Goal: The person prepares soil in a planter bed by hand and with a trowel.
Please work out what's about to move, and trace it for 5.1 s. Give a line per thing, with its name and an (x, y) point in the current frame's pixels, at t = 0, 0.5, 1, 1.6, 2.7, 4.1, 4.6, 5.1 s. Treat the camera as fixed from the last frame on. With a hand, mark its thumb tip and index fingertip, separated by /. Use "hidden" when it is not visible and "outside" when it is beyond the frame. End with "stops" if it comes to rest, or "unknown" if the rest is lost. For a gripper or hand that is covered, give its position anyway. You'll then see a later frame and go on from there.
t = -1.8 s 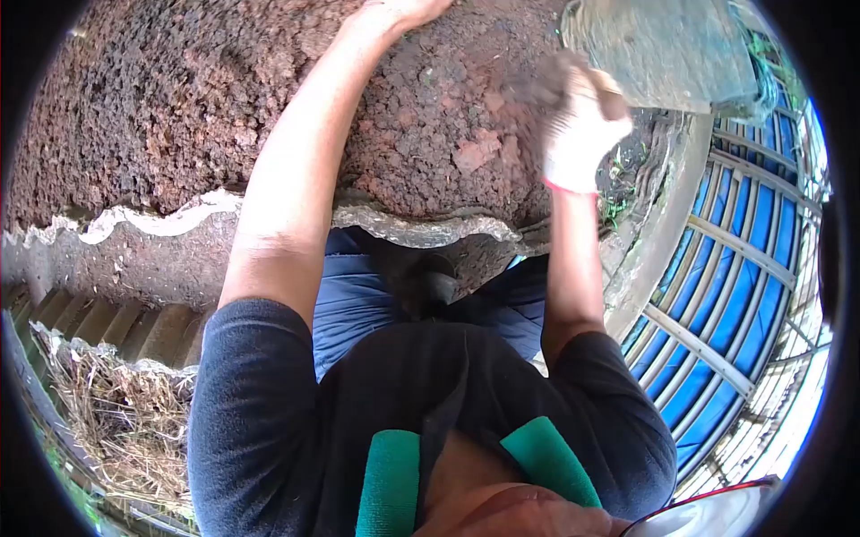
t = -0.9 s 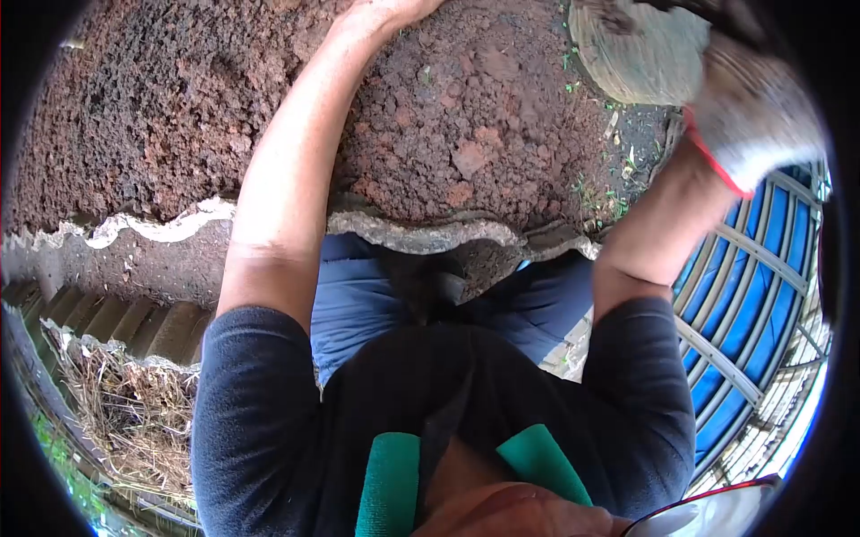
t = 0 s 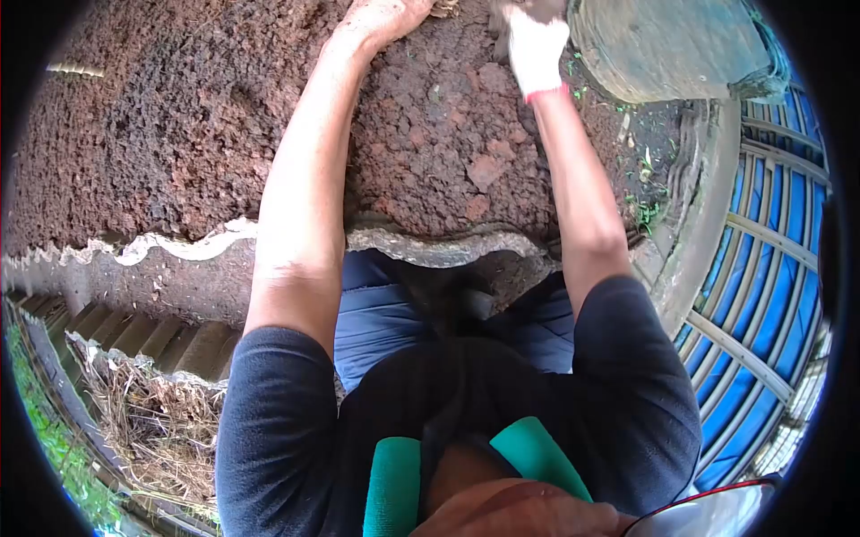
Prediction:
muddy hand trowel: (517, 16) (568, 20) hidden hidden (524, 37) hidden hidden hidden
right hand: (507, 11)/(512, 18) (534, 5)/(548, 7) outside unknown

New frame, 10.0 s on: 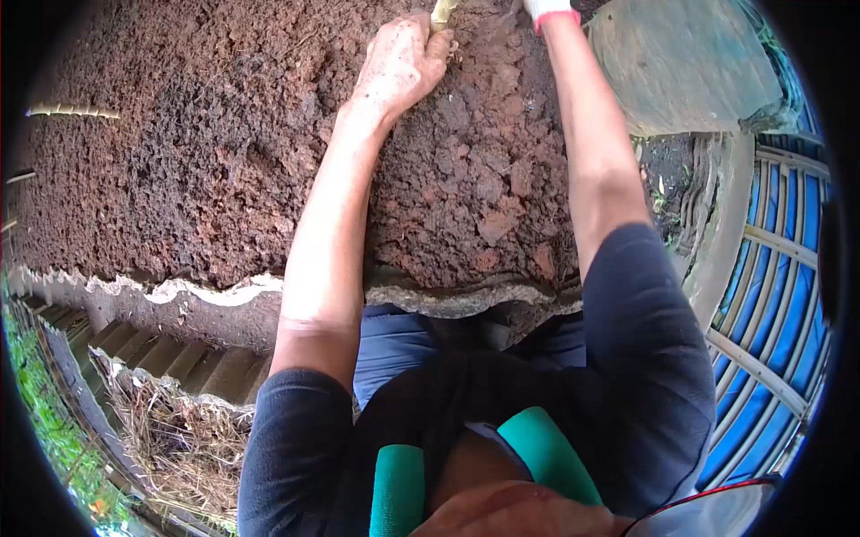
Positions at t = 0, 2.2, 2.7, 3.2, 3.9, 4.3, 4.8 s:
muddy hand trowel: (515, 9) hidden hidden hidden (680, 138) (600, 145) (610, 162)

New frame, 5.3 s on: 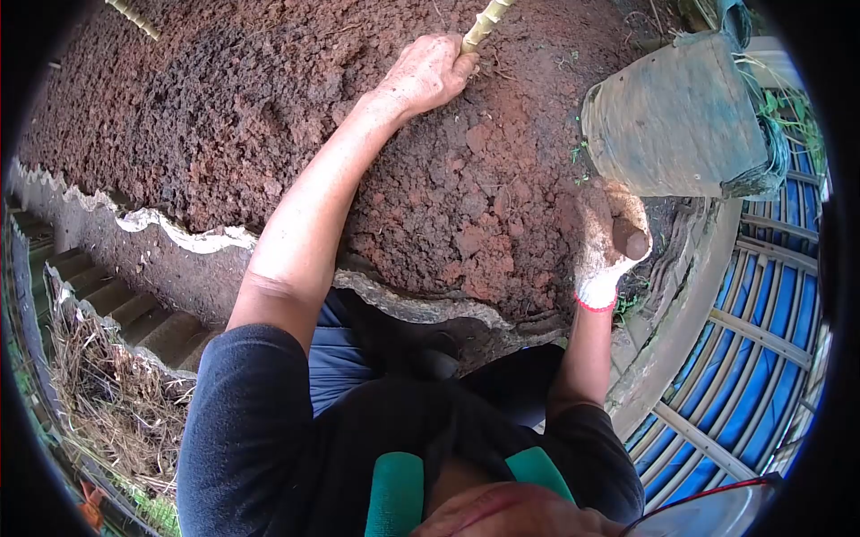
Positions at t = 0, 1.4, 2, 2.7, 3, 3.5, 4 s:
muddy hand trowel: (611, 228) (597, 225) (592, 230) (489, 234) (496, 223) (481, 210) (482, 211)
left hand: (473, 58)/(456, 57) (473, 61)/(457, 61) (473, 62)/(456, 62) (473, 60)/(457, 60) (472, 59)/(453, 63) (473, 53)/(453, 50) (458, 50)/(441, 42)
right hand: (590, 198)/(601, 187) (562, 207)/(581, 194) (558, 209)/(575, 193) (479, 230)/(488, 203) (479, 238)/(494, 204) (476, 238)/(491, 211) (474, 237)/(494, 212)

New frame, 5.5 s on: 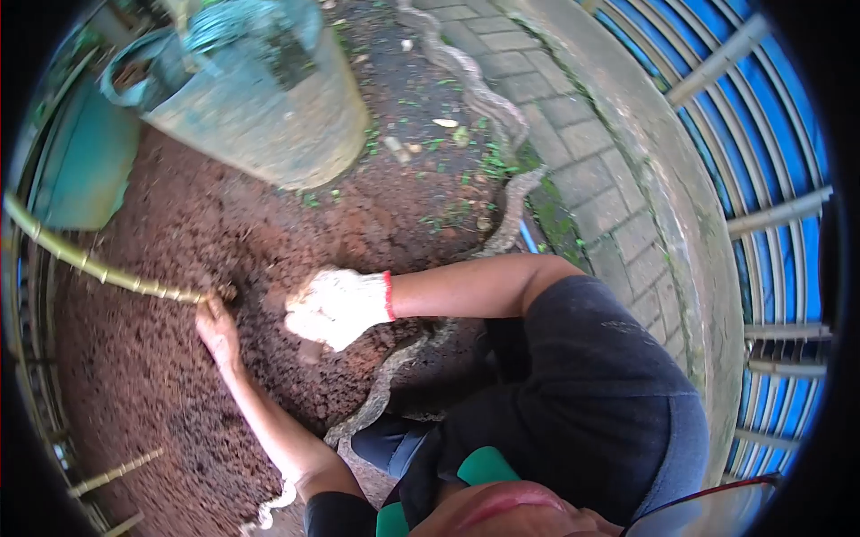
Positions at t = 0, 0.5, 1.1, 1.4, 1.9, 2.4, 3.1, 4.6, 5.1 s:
muddy hand trowel: (308, 338) (309, 341) (310, 337) (310, 338) (310, 339) (310, 340) (306, 309) (406, 451) (394, 452)
left hand: (210, 289)/(214, 291) (209, 291)/(217, 289) (212, 290)/(214, 291) (212, 290)/(215, 285) (209, 289)/(216, 289) (209, 289)/(214, 283) (210, 291)/(220, 298) (216, 286)/(219, 301) (257, 322)/(272, 318)
right hand: (327, 343)/(311, 324) (332, 347)/(304, 326) (330, 343)/(304, 322) (331, 342)/(305, 322) (331, 341)/(306, 322) (332, 342)/(307, 322) (313, 331)/(283, 304) (420, 462)/(396, 461) (390, 451)/(364, 447)

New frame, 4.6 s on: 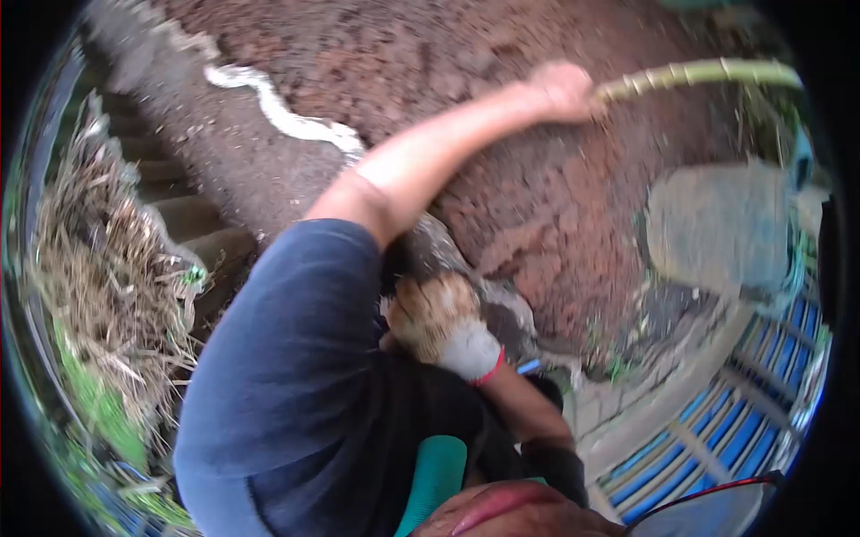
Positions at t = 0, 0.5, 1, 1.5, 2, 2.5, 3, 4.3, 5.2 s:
muddy hand trowel: (410, 322) (444, 334) (644, 263) (629, 181) (577, 155) (578, 163) (573, 160) (590, 305) (512, 216)
left hand: (606, 115)/(573, 97) (604, 188)/(574, 178) (586, 231)/(596, 214) (591, 171)/(595, 158) (593, 132)/(587, 147) (605, 167)/(594, 174) (586, 164)/(578, 164) (583, 332)/(581, 296) (494, 261)/(510, 227)
right hand: (395, 339)/(391, 308) (434, 321)/(447, 294) (674, 265)/(664, 247) (606, 173)/(641, 194) (581, 199)/(630, 182) (615, 423)/(620, 419) (453, 397)/(455, 395) (602, 334)/(603, 312) (635, 303)/(641, 302)

